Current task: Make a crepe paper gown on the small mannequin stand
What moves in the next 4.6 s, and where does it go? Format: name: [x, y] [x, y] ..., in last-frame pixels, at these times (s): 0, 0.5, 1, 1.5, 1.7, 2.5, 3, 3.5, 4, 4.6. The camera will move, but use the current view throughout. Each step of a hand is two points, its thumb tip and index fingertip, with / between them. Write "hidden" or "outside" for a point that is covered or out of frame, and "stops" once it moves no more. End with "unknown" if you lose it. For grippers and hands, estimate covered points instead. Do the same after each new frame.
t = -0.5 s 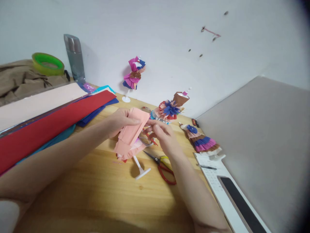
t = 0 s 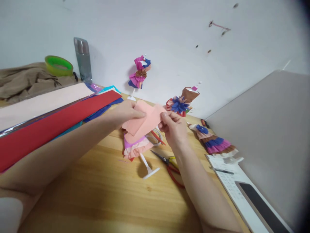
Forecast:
larger peach crepe paper piece: [135, 112] [130, 96] [150, 124] [155, 117] [155, 119] [159, 116] [157, 115] [158, 114] [153, 115] [152, 114]
smaller peach crepe paper strip: [150, 123] [141, 125] [139, 132] stops
right hand: [162, 112]/[163, 120] [140, 129]/[139, 133] [153, 127]/[152, 121] [169, 118]/[174, 125] [169, 118]/[171, 124] [168, 118]/[168, 121] [164, 119]/[166, 121] [167, 117]/[166, 120] [163, 116]/[164, 122] [161, 114]/[165, 123]

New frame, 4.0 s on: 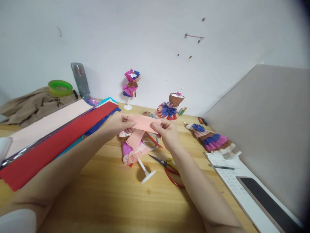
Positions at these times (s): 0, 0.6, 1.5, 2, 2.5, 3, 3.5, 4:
larger peach crepe paper piece: [143, 124] [142, 122] [138, 126] [136, 131] [137, 125] [134, 120] [138, 135] [139, 136]
smaller peach crepe paper strip: [136, 138] [136, 138] [142, 145] [138, 148] [137, 150] [131, 155] [138, 129] [139, 128]
left hand: [137, 125]/[134, 127] [137, 122]/[128, 128] [130, 127]/[127, 129] [131, 135]/[124, 132] [135, 120]/[124, 125] [131, 111]/[125, 116] [138, 117]/[138, 123] [137, 117]/[141, 124]
right hand: [150, 124]/[153, 128] [150, 122]/[155, 129] [149, 133]/[150, 137] [144, 135]/[144, 138] [142, 137]/[140, 139] [139, 143]/[139, 147] [146, 126]/[150, 132] [147, 125]/[152, 131]

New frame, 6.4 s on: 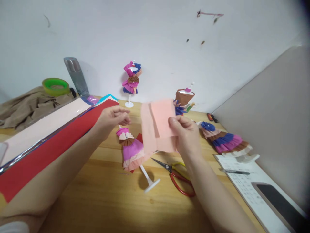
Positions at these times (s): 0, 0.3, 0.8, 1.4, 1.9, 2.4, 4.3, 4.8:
larger peach crepe paper piece: [153, 131] [158, 127] [144, 142] [150, 136] [142, 143] [142, 141] [142, 149] [143, 147]
smaller peach crepe paper strip: [164, 118] [159, 119] [148, 136] [153, 131] [146, 135] [147, 133] [147, 138] [146, 139]
left hand: [130, 115]/[129, 114] [138, 119]/[138, 123] [148, 134]/[149, 133] [140, 131]/[136, 98] [142, 133]/[141, 112] [140, 130]/[139, 115] [142, 139]/[135, 141] [140, 137]/[136, 139]
right hand: [168, 119]/[170, 125] [163, 124]/[164, 128] [147, 134]/[149, 139] [157, 133]/[159, 141] [154, 134]/[158, 143] [155, 131]/[156, 139] [151, 133]/[154, 142] [150, 134]/[152, 144]

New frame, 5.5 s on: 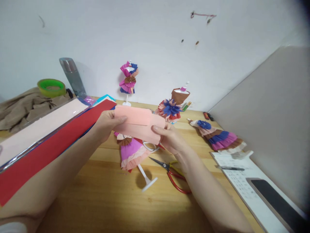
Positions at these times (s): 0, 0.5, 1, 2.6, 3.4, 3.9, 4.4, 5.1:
larger peach crepe paper piece: [140, 128] [141, 129] [139, 130] [138, 145] [143, 136] [141, 140] [133, 126] [131, 127]
smaller peach crepe paper strip: [133, 116] [135, 118] [134, 119] [136, 136] hidden hidden hidden hidden
left hand: [131, 118]/[130, 117] [132, 121]/[130, 119] [131, 121]/[129, 119] [138, 143]/[127, 145] [144, 135]/[140, 138] [144, 134]/[142, 136] [133, 122]/[131, 123] [131, 123]/[130, 122]
right hand: [152, 128]/[148, 123] [153, 126]/[151, 119] [151, 127]/[149, 124] [148, 136]/[148, 139] [142, 133]/[143, 130] [142, 133]/[143, 131] [158, 144]/[162, 146] [178, 181]/[167, 164]

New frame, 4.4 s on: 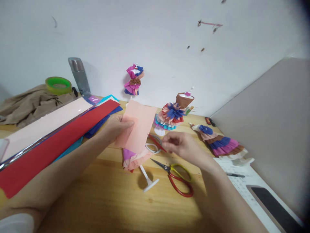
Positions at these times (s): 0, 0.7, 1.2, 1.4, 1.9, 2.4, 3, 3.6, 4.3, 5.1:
red and yellow handled scissors: [173, 173] [174, 175] [183, 153] [169, 138] [164, 142] [166, 143] [167, 143] [166, 143] [166, 144] [171, 145]
larger peach crepe paper piece: [138, 127] [136, 128] [134, 125] [133, 124] [135, 126] [136, 128] [134, 125] [120, 105] [122, 108] [135, 122]
left hand: [138, 123]/[136, 124] [136, 124]/[134, 122] [134, 121]/[133, 122] [134, 120]/[132, 121] [136, 122]/[134, 124] [137, 124]/[135, 125] [135, 122]/[132, 123] [121, 105]/[120, 106] [122, 108]/[121, 109] [134, 121]/[131, 122]
right hand: [162, 146]/[165, 147] [179, 183]/[169, 166] [187, 162]/[169, 149] [168, 143]/[157, 137] [157, 148]/[151, 137] [158, 149]/[155, 144] [159, 152]/[152, 140] [159, 151]/[152, 138] [159, 152]/[152, 137] [164, 153]/[156, 137]

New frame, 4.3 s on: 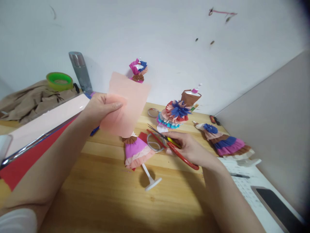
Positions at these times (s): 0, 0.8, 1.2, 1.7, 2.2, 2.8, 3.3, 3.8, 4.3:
larger peach crepe paper piece: [125, 106] [137, 120] [142, 130] [141, 132] [140, 132] [140, 133] [139, 132] stops
left hand: [125, 105]/[124, 106] [137, 120]/[133, 120] [142, 126]/[140, 127] [142, 126]/[139, 126] [141, 126]/[137, 127] [142, 127]/[139, 129] [141, 128]/[138, 129] [142, 128]/[140, 129] [144, 128]/[141, 129]
right hand: [163, 151]/[155, 135] [168, 153]/[160, 136] [163, 151]/[157, 141] [165, 151]/[160, 146] [169, 152]/[158, 145] [169, 153]/[160, 146] [167, 154]/[165, 150] [166, 153]/[168, 154] [176, 161]/[168, 153]

